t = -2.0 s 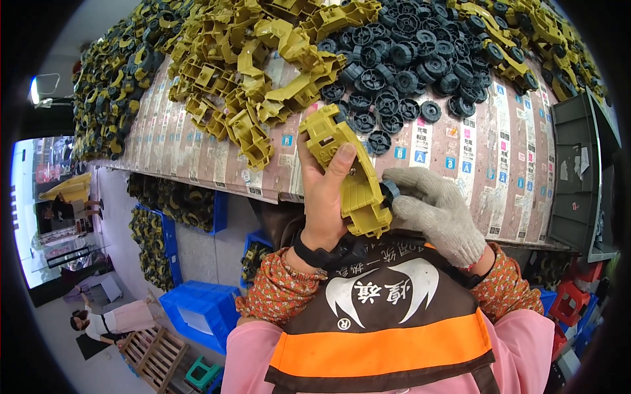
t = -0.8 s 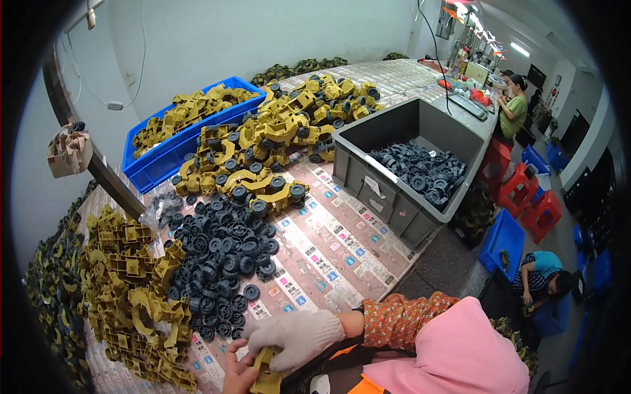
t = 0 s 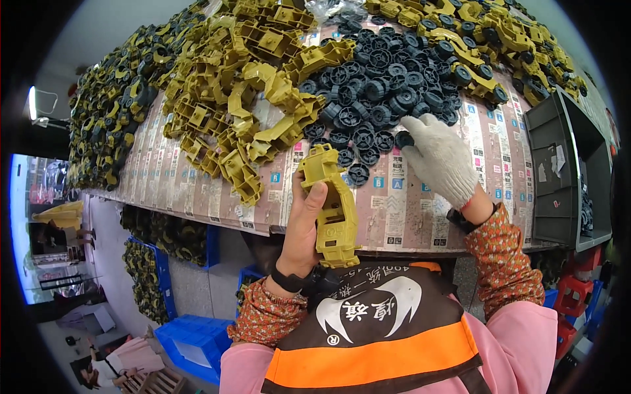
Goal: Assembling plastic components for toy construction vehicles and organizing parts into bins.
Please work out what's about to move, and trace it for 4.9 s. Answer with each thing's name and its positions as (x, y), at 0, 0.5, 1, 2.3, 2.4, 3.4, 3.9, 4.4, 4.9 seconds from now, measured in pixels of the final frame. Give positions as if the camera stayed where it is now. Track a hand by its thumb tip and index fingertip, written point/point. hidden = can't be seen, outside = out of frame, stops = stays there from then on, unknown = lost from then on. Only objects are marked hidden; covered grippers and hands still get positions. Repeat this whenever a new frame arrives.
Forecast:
yellow toy truck chassis: (332, 207) (345, 214) (359, 213) (331, 214) (331, 214) (326, 207) (327, 209) (324, 205) (326, 190)
dark gray toy wheel: (404, 141) (383, 173) (381, 188) (334, 182) (334, 182) (319, 165) (318, 170) (315, 165) (396, 71)
dark gray toy wheel: hidden hidden hidden (378, 167) (378, 168) (367, 218) (370, 218) (366, 223) (443, 133)
left hand: (320, 183)/(321, 165) (334, 191)/(338, 169) (377, 218)/(342, 165) (326, 192)/(314, 172) (325, 192)/(314, 173) (301, 183)/(316, 174) (307, 185)/(303, 173) (310, 189)/(283, 165) (327, 189)/(271, 158)
right hand: (412, 145)/(412, 129) (387, 181)/(381, 160) (385, 200)/(379, 174) (383, 165)/(378, 144) (384, 167)/(378, 145) (372, 229)/(368, 213) (373, 232)/(370, 213) (380, 239)/(370, 216) (362, 244)/(369, 188)

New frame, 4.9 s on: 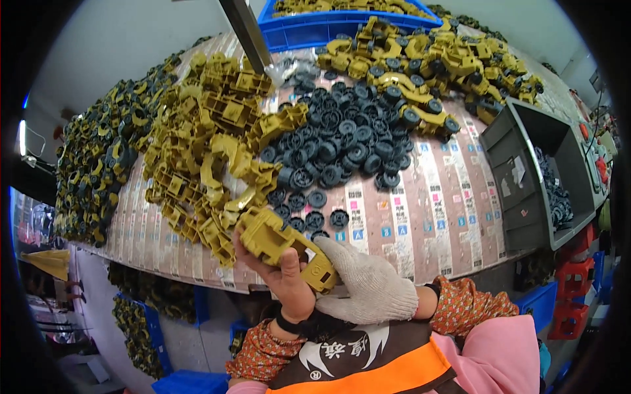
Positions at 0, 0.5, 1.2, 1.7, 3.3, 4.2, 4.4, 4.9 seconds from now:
yellow toy truck chassis: (288, 251) (417, 73) hidden hidden hidden hidden hidden hidden
yellow toy truck chassis: (237, 158) (237, 158) (237, 158) (237, 158) (312, 231) (319, 269) stops
dark gray toy wheel: (340, 133) (393, 57) hidden hidden hidden hidden hidden hidden
dark gray toy wheel: (389, 183) (433, 101) hidden hidden hidden hidden hidden hidden
left hand: (286, 251)/(239, 227) (269, 238)/(264, 218) (274, 242)/(273, 228) (270, 244)/(269, 228) (302, 239)/(293, 215) (320, 259)/(310, 236) (327, 259)/(308, 234) (327, 259)/(307, 237)
right hand: (326, 293)/(326, 244) (443, 82)/(430, 88) (432, 121)/(422, 115) (360, 164)/(351, 156) (335, 243)/(330, 211) (336, 245)/(328, 214) (340, 244)/(332, 222) (341, 242)/(335, 222)

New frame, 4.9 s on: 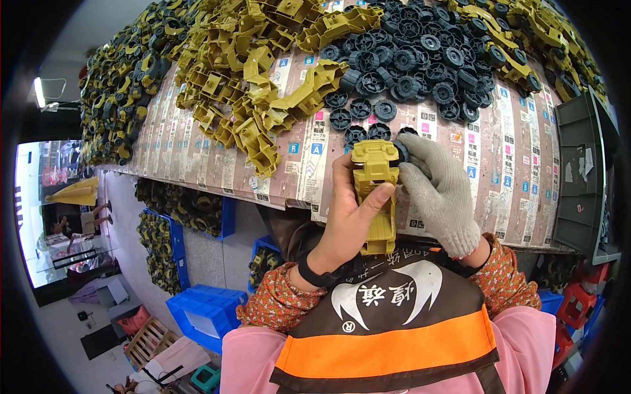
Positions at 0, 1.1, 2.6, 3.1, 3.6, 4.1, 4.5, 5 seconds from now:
yellow toy truck chassis: (377, 195) (356, 192) (374, 191) (363, 168) (335, 193) (351, 199) (364, 198) (368, 199)
dark gray toy wheel: (399, 153) (361, 138) hidden hidden hidden hidden hidden hidden
dark gray toy wheel: (407, 133) (410, 146) hidden hidden hidden hidden hidden hidden
dark gray toy wheel: (380, 132) (380, 132) (380, 132) (380, 132) (376, 135) (393, 170) stops
left hand: (389, 185)/(366, 154) (353, 166)/(352, 151) (384, 188)/(360, 141) (321, 185)/(329, 140) (319, 174)/(329, 156) (349, 181)/(340, 154) (377, 190)/(345, 145) (386, 196)/(349, 148)
right hand: (407, 169)/(403, 143) (413, 144)/(417, 133) (424, 165)/(412, 131) (402, 204)/(412, 192) (397, 164)/(385, 153) (398, 175)/(398, 160) (394, 174)/(391, 159) (398, 178)/(391, 156)

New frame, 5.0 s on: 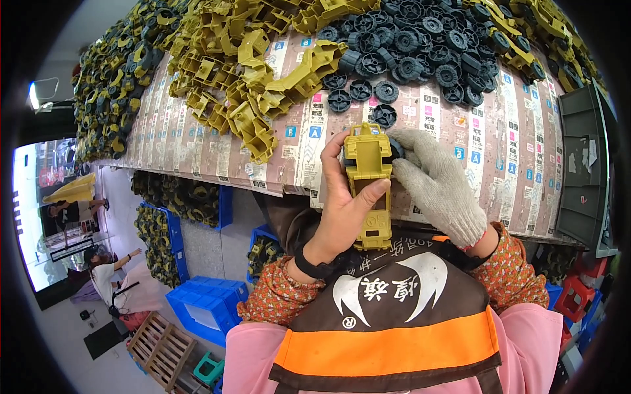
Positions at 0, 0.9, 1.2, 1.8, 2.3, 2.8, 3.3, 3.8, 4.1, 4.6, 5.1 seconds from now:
yellow toy truck chassis: (370, 184) (349, 186) (334, 181) (334, 170) (334, 171) (351, 152) (530, 5) hidden hidden hidden hidden
yellow toy truck chassis: (307, 74) (307, 74) (307, 74) (307, 74) (307, 74) (307, 74) (307, 74) (307, 74) (307, 74) (300, 75) (325, 66)
dark gray toy wheel: (395, 150) (359, 150) (337, 139) (325, 127) (328, 132) (350, 113) hidden hidden hidden hidden hidden
dark gray toy wheel: (386, 92) (384, 91) (391, 121) (382, 186) (381, 194) (473, 102) (527, 35) hidden hidden hidden hidden
dark gray toy wheel: hidden hidden hidden hidden hidden hidden hidden hidden hidden (409, 76) (411, 147)
left hand: (389, 181)/(350, 131) (361, 174)/(332, 135) (323, 155)/(329, 143) (315, 144)/(312, 131) (340, 154)/(288, 126) (354, 142)/(300, 115) (322, 146)/(306, 117) (317, 147)/(309, 124) (278, 130)/(270, 111) (293, 94)/(279, 69) (347, 96)/(315, 83)
right hand: (402, 163)/(393, 140) (401, 119)/(394, 107) (398, 122)/(387, 106) (387, 199)/(380, 173) (400, 210)/(385, 184) (377, 218)/(395, 163) (543, 29)/(531, 36) (533, 17)/(521, 8) (438, 62)/(432, 51) (423, 83)/(418, 69) (422, 149)/(411, 132)

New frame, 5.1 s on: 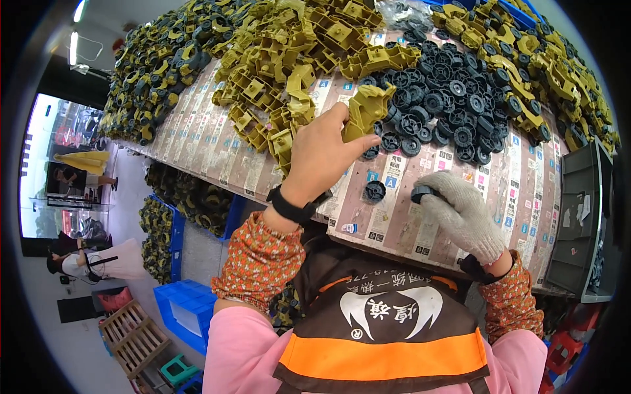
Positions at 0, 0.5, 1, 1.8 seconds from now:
yellow toy truck chassis: (363, 113) (371, 200) (366, 221) (380, 225)
dark gray toy wheel: (422, 194) (393, 223) (407, 180) (404, 209)
left hand: (376, 143)/(351, 126) (368, 192)/(364, 160) (369, 202)/(375, 187) (394, 222)/(378, 190)
right hand: (431, 196)/(424, 181) (405, 219)/(391, 209) (412, 189)/(406, 173) (404, 219)/(404, 193)

